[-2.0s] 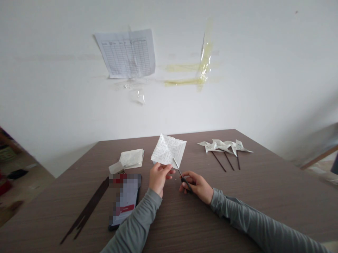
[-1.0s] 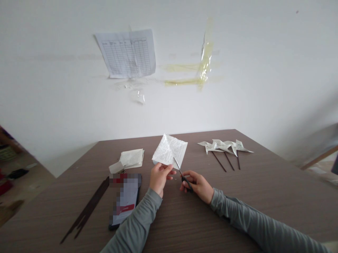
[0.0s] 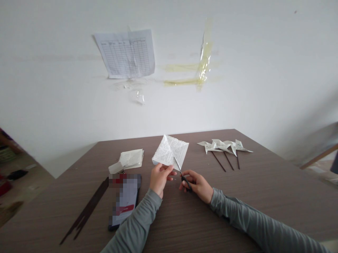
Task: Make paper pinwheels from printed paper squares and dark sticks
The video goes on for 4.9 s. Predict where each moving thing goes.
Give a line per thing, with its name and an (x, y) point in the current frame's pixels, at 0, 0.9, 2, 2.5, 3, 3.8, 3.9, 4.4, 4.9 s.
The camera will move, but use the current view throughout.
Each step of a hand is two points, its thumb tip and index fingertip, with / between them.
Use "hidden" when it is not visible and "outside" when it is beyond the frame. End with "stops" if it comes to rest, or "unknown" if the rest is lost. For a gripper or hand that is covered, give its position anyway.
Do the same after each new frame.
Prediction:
creased printed paper square: (171, 152) (171, 152) (171, 152) (171, 151) (172, 152) (170, 152) (168, 151) (170, 154) (175, 158)
black-handled scissors: (183, 178) (183, 178) (183, 178) (183, 177) (183, 177) (183, 178) (183, 178) (187, 175) (198, 161)
right hand: (177, 183)/(180, 178) (177, 183)/(181, 179) (177, 183)/(180, 178) (177, 183)/(180, 177) (176, 183)/(180, 178) (177, 184)/(181, 179) (177, 185)/(181, 180) (182, 179)/(183, 173) (190, 162)/(197, 159)

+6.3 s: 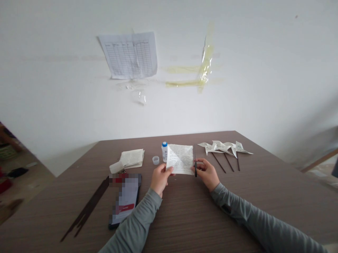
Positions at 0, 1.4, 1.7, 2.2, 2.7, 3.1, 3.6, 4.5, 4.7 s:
creased printed paper square: (180, 160) (181, 160) (180, 159) (178, 158) (170, 154) (166, 152) stops
black-handled scissors: (195, 165) (197, 164) (196, 164) (195, 165) (191, 168) (185, 176) (184, 180) stops
left hand: (176, 168)/(172, 169) (180, 171)/(177, 169) (182, 172)/(177, 169) (181, 170)/(175, 168) (173, 165)/(169, 166) (171, 162)/(165, 163) stops
right hand: (187, 166)/(194, 162) (188, 163)/(196, 160) (187, 163)/(195, 161) (187, 165)/(194, 162) (185, 169)/(188, 169) (184, 179)/(181, 178) (181, 185)/(180, 185) (178, 190)/(180, 188) (178, 191)/(180, 188)

